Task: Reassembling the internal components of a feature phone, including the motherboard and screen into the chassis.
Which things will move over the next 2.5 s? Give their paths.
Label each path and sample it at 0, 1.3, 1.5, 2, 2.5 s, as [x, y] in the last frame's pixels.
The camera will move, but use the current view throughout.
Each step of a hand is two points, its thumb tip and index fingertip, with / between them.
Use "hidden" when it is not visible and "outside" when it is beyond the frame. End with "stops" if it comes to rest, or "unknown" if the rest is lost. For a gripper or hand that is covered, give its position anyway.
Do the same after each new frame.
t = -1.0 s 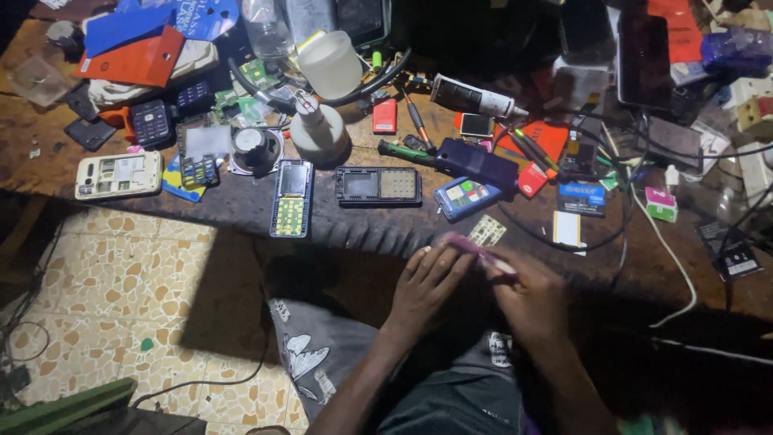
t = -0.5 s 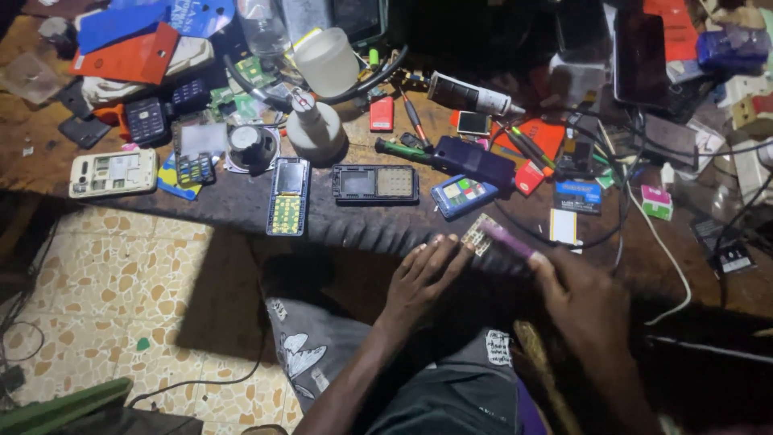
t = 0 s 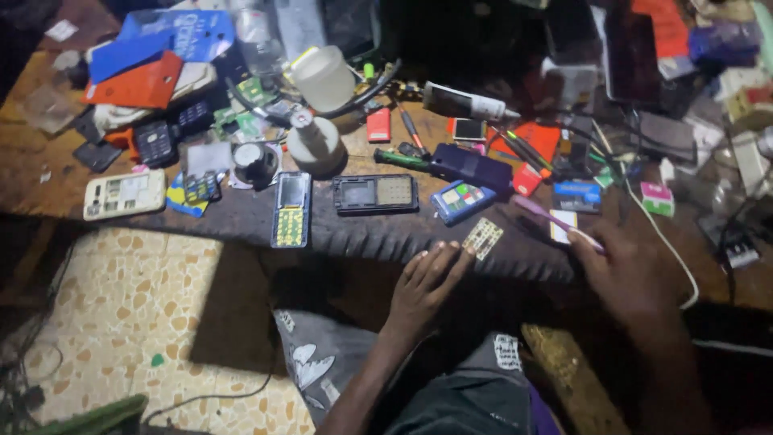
pink toothbrush: [565, 226] [588, 197] [588, 197] hidden hidden
black and white glue tube: [466, 104] [466, 104] [466, 104] [459, 95] [546, 214]
left hand: [447, 277]/[468, 251] [395, 351]/[435, 272] [423, 358]/[440, 286] [387, 298]/[387, 266] [433, 292]/[427, 248]
right hand: [571, 237]/[583, 235] [454, 288]/[451, 254] [421, 295]/[421, 272] [460, 111]/[450, 82] [562, 205]/[601, 187]

